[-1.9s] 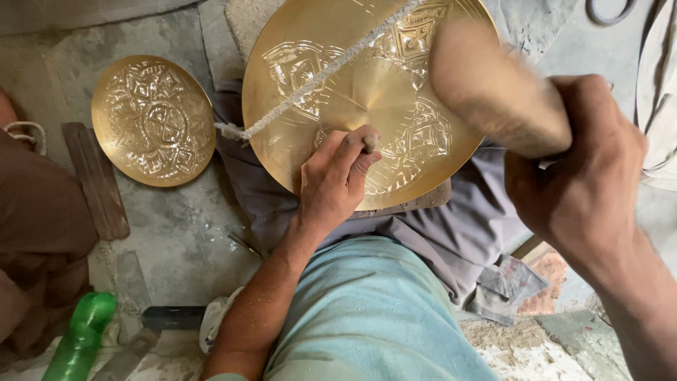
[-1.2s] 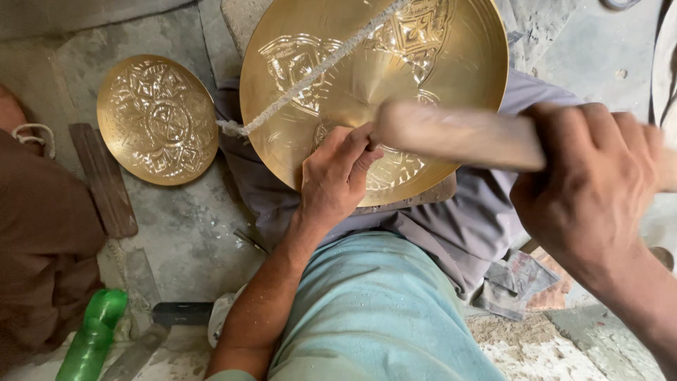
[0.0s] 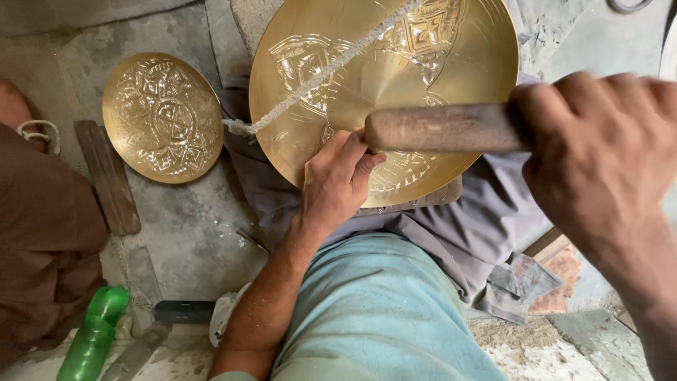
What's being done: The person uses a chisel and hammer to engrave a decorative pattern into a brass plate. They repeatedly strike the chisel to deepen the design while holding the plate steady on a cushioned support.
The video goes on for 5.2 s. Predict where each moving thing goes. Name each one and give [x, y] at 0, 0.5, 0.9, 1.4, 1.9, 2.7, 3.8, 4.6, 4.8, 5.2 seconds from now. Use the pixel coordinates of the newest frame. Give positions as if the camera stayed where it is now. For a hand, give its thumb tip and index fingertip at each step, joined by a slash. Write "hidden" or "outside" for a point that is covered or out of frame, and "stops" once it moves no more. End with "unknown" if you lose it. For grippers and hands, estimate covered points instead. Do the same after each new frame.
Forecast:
wooden mallet stick: [502, 127] [505, 129] [498, 144] [497, 121] [502, 119] [570, 85] [555, 79] [485, 121] [493, 137] [573, 161]
metal chisel: hidden hidden hidden [372, 146] [368, 147] [363, 144] [362, 143] [364, 143] [368, 144] [177, 190]
left hand: [384, 153]/[376, 134] [383, 152]/[377, 134] [381, 156]/[376, 135] [380, 160]/[372, 143] [378, 160]/[371, 139] [375, 157]/[367, 139] [371, 156]/[364, 138] [372, 157]/[368, 136] [374, 155]/[372, 132] [208, 187]/[195, 186]
right hand: [531, 130]/[534, 105] [539, 131]/[543, 112] [528, 144]/[535, 135] [527, 115]/[519, 102] [537, 135]/[538, 102] [516, 130]/[519, 91] [502, 128]/[513, 87] [519, 138]/[521, 116] [518, 151]/[517, 124] [525, 180]/[549, 168]

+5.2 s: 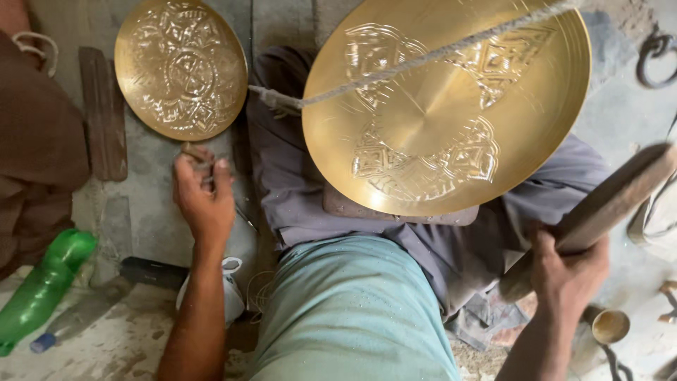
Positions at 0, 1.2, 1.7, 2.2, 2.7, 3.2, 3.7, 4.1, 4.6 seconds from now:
wooden mallet stick: [587, 220] [563, 239] [573, 227] [673, 159] [577, 172] [588, 161] [564, 186] [576, 150] [559, 152]
metal chisel: [198, 156] [279, 195] [427, 161] [437, 164] [436, 163] [435, 163] [434, 168] [424, 161] [426, 166]
left hand: [230, 160]/[216, 156] [304, 198]/[272, 173] [444, 181]/[434, 152] [448, 181]/[440, 161] [447, 178]/[434, 166] [445, 178]/[433, 164] [442, 176]/[433, 160] [440, 179]/[428, 154] [440, 177]/[430, 154]
right hand: [538, 227]/[562, 221] [526, 233]/[546, 232] [533, 226]/[552, 225] [623, 204]/outside [635, 203]/[628, 145] [613, 199]/[637, 152] [613, 210]/[614, 168] [626, 182]/[624, 146] [634, 164]/[606, 121]

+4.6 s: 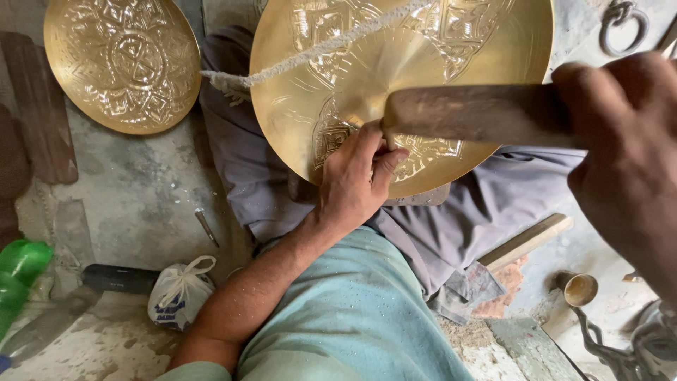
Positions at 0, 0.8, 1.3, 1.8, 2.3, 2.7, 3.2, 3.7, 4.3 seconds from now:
wooden mallet stick: [524, 115] [527, 108] [526, 108] [521, 110] [518, 101] [586, 73] [582, 81] [529, 109] [516, 103]
right hand: [600, 123]/[571, 76] [595, 118]/[571, 75] [574, 126]/[570, 70] [589, 112]/[561, 66] [567, 124]/[559, 72] [569, 126]/[572, 69] [573, 134]/[577, 70] [583, 132]/[564, 70] [574, 120]/[572, 42]

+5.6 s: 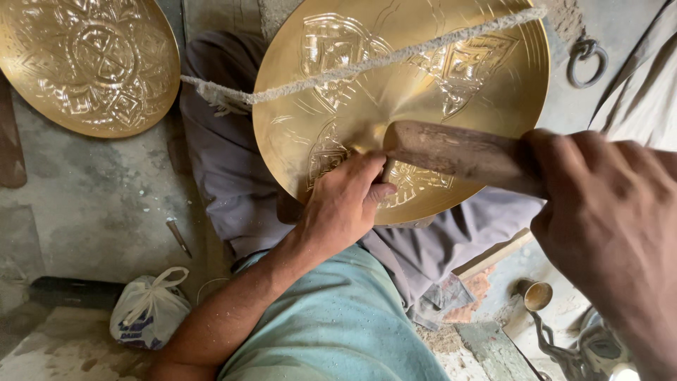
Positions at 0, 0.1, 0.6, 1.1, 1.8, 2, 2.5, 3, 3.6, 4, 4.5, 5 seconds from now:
wooden mallet stick: [508, 164] [529, 147] [548, 132] [504, 175] [523, 158] [522, 164] [504, 186] [525, 177] [526, 141] [556, 138] [562, 141] [564, 141]
right hand: [546, 178]/[544, 133] [544, 173]/[542, 130] [548, 194]/[563, 138] [544, 198]/[547, 155] [551, 207]/[550, 158] [545, 210]/[548, 160] [542, 217]/[548, 171] [541, 227]/[546, 179] [546, 188]/[537, 158] [544, 181]/[532, 151] [547, 177]/[528, 133] [549, 185]/[526, 140]

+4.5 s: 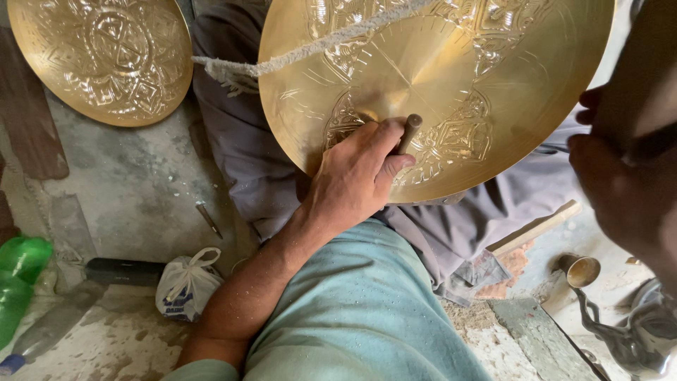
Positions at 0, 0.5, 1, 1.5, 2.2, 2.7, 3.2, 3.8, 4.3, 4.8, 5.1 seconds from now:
wooden mallet stick: [640, 85] [645, 84] [647, 99] [591, 109] [547, 149] [538, 164] [518, 115] [523, 134] [483, 153] [514, 186] [476, 174]
metal chisel: [408, 133] [408, 135] [410, 137] [413, 139] [415, 143] [399, 143] outside outside outside outside [177, 143]
white rope: [333, 38] [333, 38] [333, 38] [333, 38] [333, 38] [333, 38] [333, 38] [333, 38] [333, 38] [333, 38] [333, 65]
large engraved brass plate: [425, 71] [425, 71] [425, 71] [425, 71] [425, 71] [425, 71] [425, 71] [425, 71] [425, 71] [425, 71] [363, 103]
left hand: [414, 160]/[409, 130] [414, 161]/[409, 130] [414, 162]/[413, 129] [414, 165]/[416, 131] [413, 163]/[421, 128] [411, 161]/[415, 133] outside outside [525, 57]/[557, 13] outside [161, 139]/[156, 121]
right hand: [616, 133]/[593, 79] [619, 143]/[591, 87] [592, 146]/[590, 102] [607, 165]/[618, 98] [597, 186]/[590, 108] [544, 192]/[572, 140] [473, 149]/[523, 113] [483, 176]/[531, 138] [444, 189]/[491, 156] [467, 197]/[515, 177] [438, 190]/[487, 161]

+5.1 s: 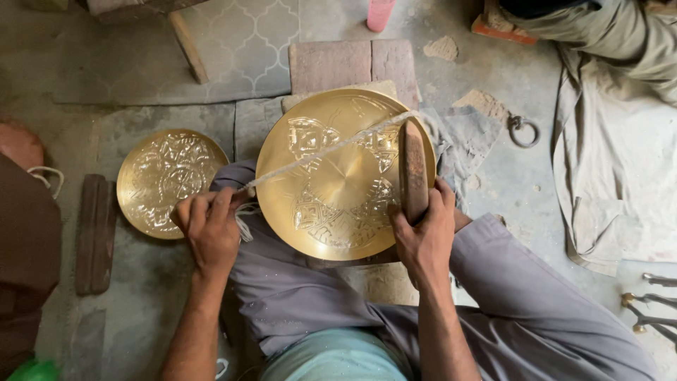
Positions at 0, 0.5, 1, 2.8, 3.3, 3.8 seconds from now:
wooden mallet stick: [415, 196] [412, 194] [426, 184] [371, 99] [352, 86] hidden
metal chisel: [241, 195] [202, 162] [258, 211] [266, 111] [242, 115] [219, 120]
white rope: [326, 150] [322, 153] [348, 199] hidden hidden [232, 152]
left hand: [232, 194]/[234, 181] [216, 144]/[207, 136] [249, 198]/[238, 174] [297, 105]/[285, 75] unknown
right hand: [396, 209]/[419, 188] [407, 205]/[418, 185] [422, 198]/[429, 173] [370, 124]/[374, 109] [371, 103]/[373, 97] unknown

